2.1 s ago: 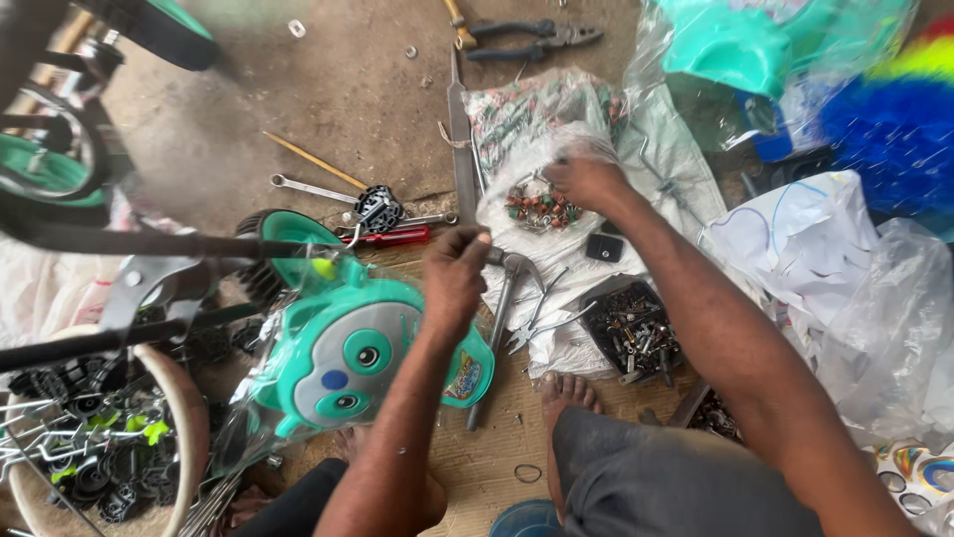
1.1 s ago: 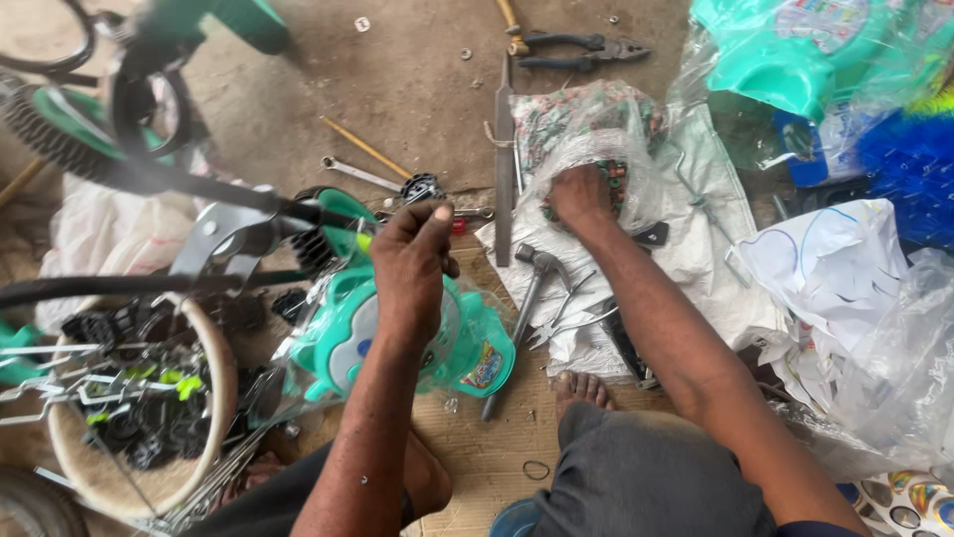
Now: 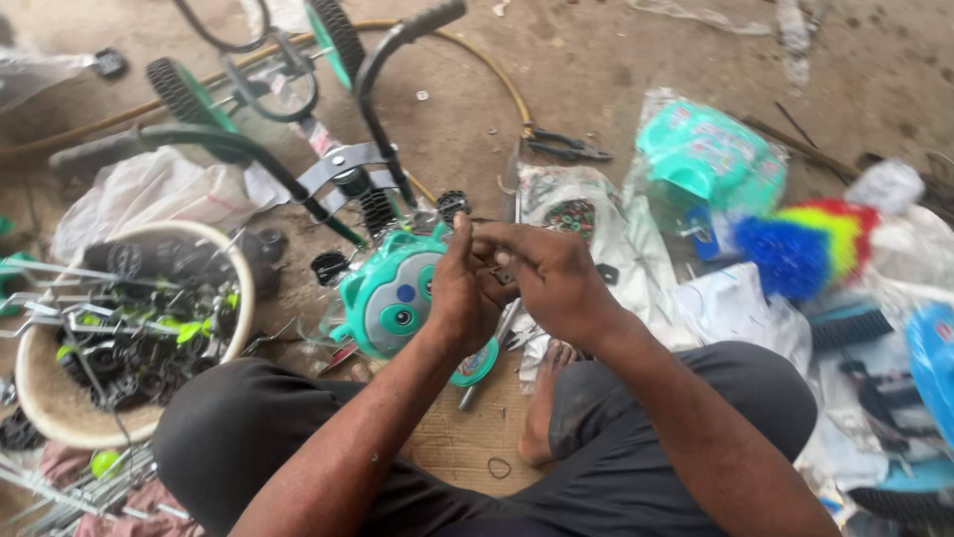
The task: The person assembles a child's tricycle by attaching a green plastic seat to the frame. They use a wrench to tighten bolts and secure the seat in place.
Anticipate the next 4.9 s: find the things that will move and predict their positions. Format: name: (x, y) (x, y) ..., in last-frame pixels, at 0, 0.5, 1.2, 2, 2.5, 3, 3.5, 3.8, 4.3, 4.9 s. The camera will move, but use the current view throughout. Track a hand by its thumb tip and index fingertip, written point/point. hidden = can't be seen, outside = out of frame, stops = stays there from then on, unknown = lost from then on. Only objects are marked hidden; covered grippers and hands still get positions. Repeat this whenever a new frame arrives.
green plastic cat-face panel in clear wrap: (405, 306) (405, 306) (405, 306) (405, 306) (405, 306) (405, 306) (405, 306) (442, 294) (437, 260) (484, 265)
small metal bolt: hidden (514, 243) (512, 255) (520, 286) (517, 286) (545, 283) (508, 179) hidden hidden hidden
left hand: (458, 213)/(503, 231) (455, 199)/(519, 209) (480, 218)/(514, 222) (511, 241)/(537, 246) (514, 236)/(543, 243) (522, 237)/(531, 254) (425, 176)/(432, 185) (402, 158)/(411, 168) (348, 140)/(357, 145) (372, 175)/(375, 176)
right hand: (505, 251)/(482, 224) (534, 242)/(525, 227) (516, 264)/(507, 240) (541, 283)/(535, 263) (533, 280)/(534, 260) (536, 259)/(536, 246) (499, 208)/(495, 201) (464, 219)/(463, 206) (483, 204)/(484, 190) (579, 180)/(579, 171)

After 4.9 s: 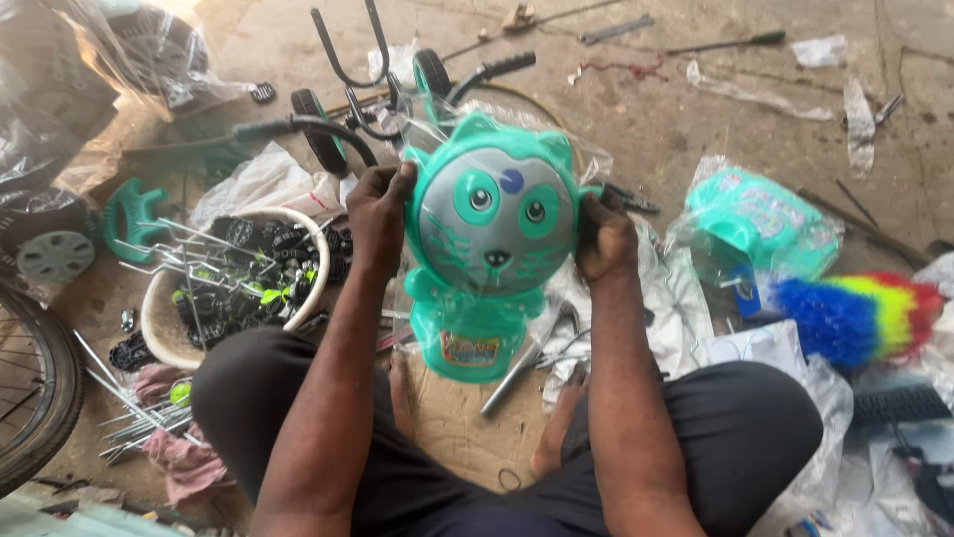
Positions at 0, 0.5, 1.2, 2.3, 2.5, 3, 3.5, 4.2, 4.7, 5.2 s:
green plastic cat-face panel in clear wrap: (486, 246) (491, 223) (489, 162) (481, 191) (475, 195) (455, 190) (459, 197) (449, 200) (444, 190) (442, 215)
small metal bolt: hidden hidden hidden hidden hidden (502, 175) (485, 158) (470, 166) (467, 165) (470, 186)
left hand: (404, 165)/(408, 169) (408, 156)/(435, 166) (384, 151)/(418, 148) (417, 139)/(428, 136) (431, 139)/(440, 136) (470, 165)/(473, 163) (475, 172)/(474, 156) (469, 179)/(467, 164) (469, 175)/(462, 163) (469, 191)/(470, 179)
right hand: (591, 196)/(592, 188) (605, 156)/(604, 151) (626, 141)/(608, 136) (618, 176)/(604, 166) (620, 183)/(614, 175) (512, 176)/(507, 165) (500, 163)/(493, 155) (482, 184)/(482, 175) (480, 181)/(477, 171) (483, 195)/(482, 190)

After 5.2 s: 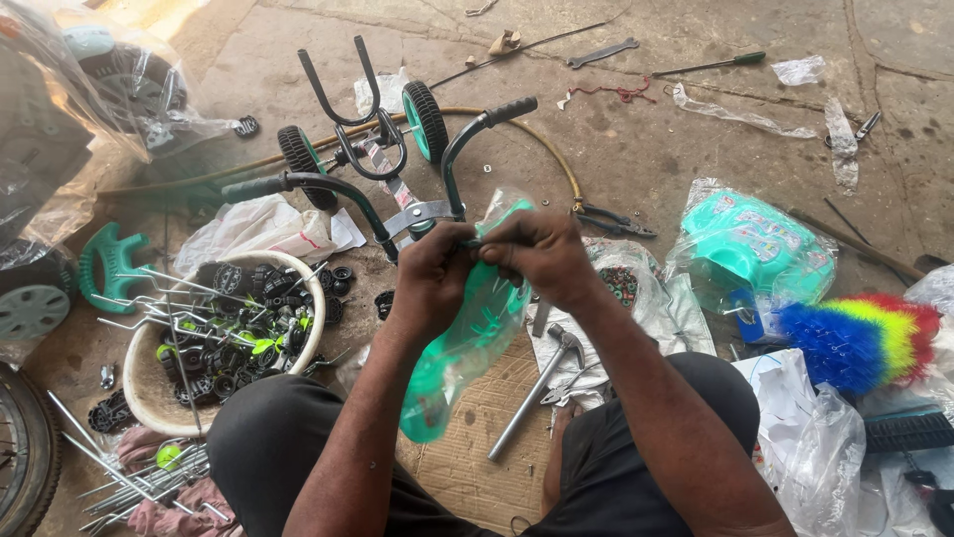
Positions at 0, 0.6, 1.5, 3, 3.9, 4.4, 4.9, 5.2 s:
green plastic cat-face panel in clear wrap: (471, 321) (473, 319) (476, 333) (488, 311) (486, 314) (488, 319) stops
black tricycle frame with green wheels: (405, 201) (405, 201) (405, 201) (447, 226) stops
left hand: (474, 248)/(475, 236) (468, 249)/(473, 239) (346, 205)/(334, 197) (444, 298)/(442, 259) (442, 320)/(450, 275) (441, 325)/(449, 280) (368, 275)/(397, 272) (365, 278)/(384, 264)
right hand: (488, 252)/(486, 246) (474, 255)/(497, 208) (488, 257)/(486, 240) (494, 286)/(471, 275) (474, 284)/(456, 272) (478, 277)/(465, 274) (461, 291)/(451, 278) (465, 296)/(446, 282)

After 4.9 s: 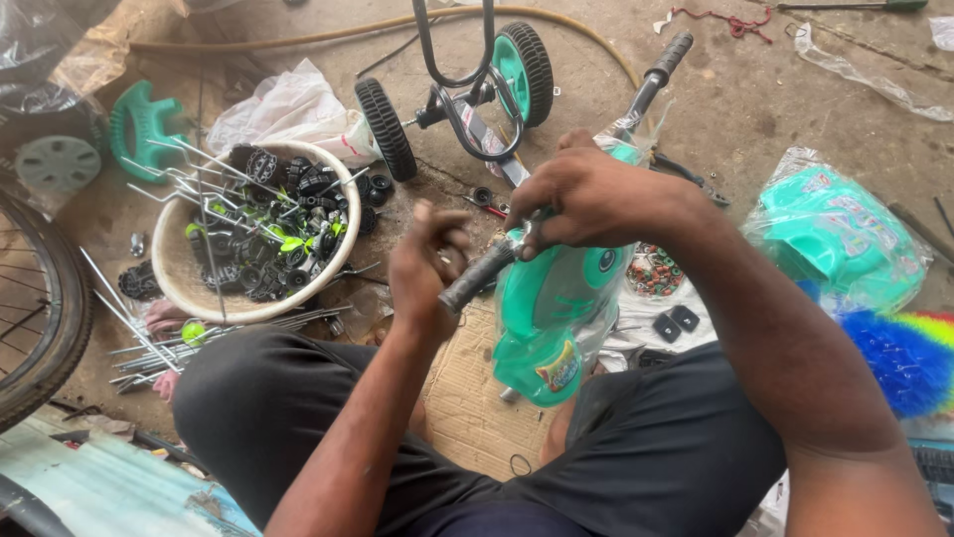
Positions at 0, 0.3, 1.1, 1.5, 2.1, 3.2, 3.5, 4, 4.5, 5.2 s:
black tricycle frame with green wheels: (516, 176) (516, 176) (516, 176) (516, 176) (516, 176) (516, 176) (516, 176) (539, 179) (555, 180) (565, 176)
left hand: (428, 216)/(458, 215) (418, 213)/(439, 201) (496, 235)/(508, 234) (496, 229)/(510, 232) (494, 231)/(510, 233) (498, 230)/(515, 235) (507, 235)/(516, 242) (495, 240)/(513, 249) (482, 255)/(511, 259) (502, 258)/(517, 262)
right hand: (533, 257)/(522, 238) (539, 264)/(518, 243) (540, 275)/(523, 244) (531, 270)/(531, 230) (531, 271)/(531, 228) (534, 270)/(537, 236) (535, 277)/(533, 237) (529, 291)/(536, 250) (529, 289)/(534, 244) (532, 283)/(537, 243)

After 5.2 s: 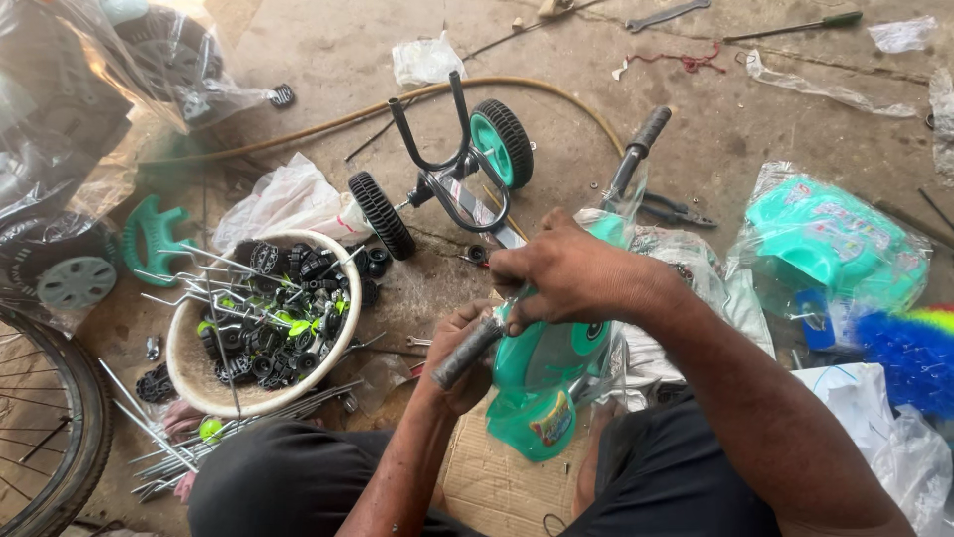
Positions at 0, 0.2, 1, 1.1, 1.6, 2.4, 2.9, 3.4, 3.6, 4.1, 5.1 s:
green plastic cat-face panel in clear wrap: (549, 355) (546, 356) (539, 340) (514, 284) stops
small metal bolt: hidden hidden hidden hidden (591, 324) (610, 282) (618, 281) (578, 286) (579, 290) (582, 298) hidden
small metal washer: hidden hidden hidden hidden (578, 308) (569, 290) (567, 295) (565, 300) (564, 299) hidden hidden
left hand: (487, 313)/(502, 315) (474, 309)/(493, 311) (386, 278)/(411, 283) (319, 273)/(345, 278) (519, 271)/(581, 264) (576, 298)/(578, 266) (572, 282)/(582, 254) (524, 266)/(574, 246) (528, 266)/(572, 244) (555, 272)/(569, 244) (544, 275)/(554, 268)
right hand: (512, 337)/(512, 297) (513, 339)/(512, 299) (506, 319)/(496, 251) (539, 275)/(543, 231) (642, 275)/(648, 261) (629, 304)/(612, 252) (630, 271)/(636, 259) (591, 288)/(586, 271) (585, 292)/(581, 281) (578, 319)/(571, 281) (584, 298)/(580, 276)

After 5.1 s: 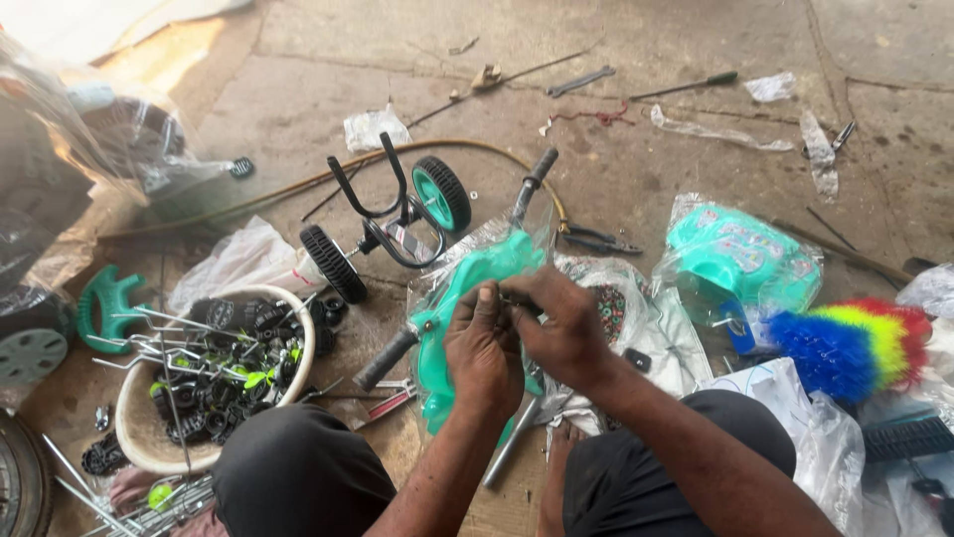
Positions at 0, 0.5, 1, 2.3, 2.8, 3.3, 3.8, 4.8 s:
green plastic cat-face panel in clear wrap: (459, 306) (459, 306) (459, 306) (450, 309) (453, 314) (448, 322) (477, 303) (453, 279)
black tricycle frame with green wheels: (432, 268) (432, 268) (432, 268) (409, 225) (416, 228) (410, 232) (398, 224) (398, 202)
left hand: (482, 292)/(491, 286) (488, 286)/(503, 287) (408, 257)/(419, 265) (554, 226)/(516, 205) (553, 234)/(520, 234) (534, 253)/(491, 243) (539, 226)/(503, 203) (470, 384)/(470, 386)
right hand: (513, 306)/(504, 285) (505, 302)/(498, 280) (591, 159)/(595, 159) (542, 306)/(540, 305) (527, 305)/(524, 308) (532, 303)/(527, 305) (563, 255)/(562, 246) (541, 248)/(547, 254)

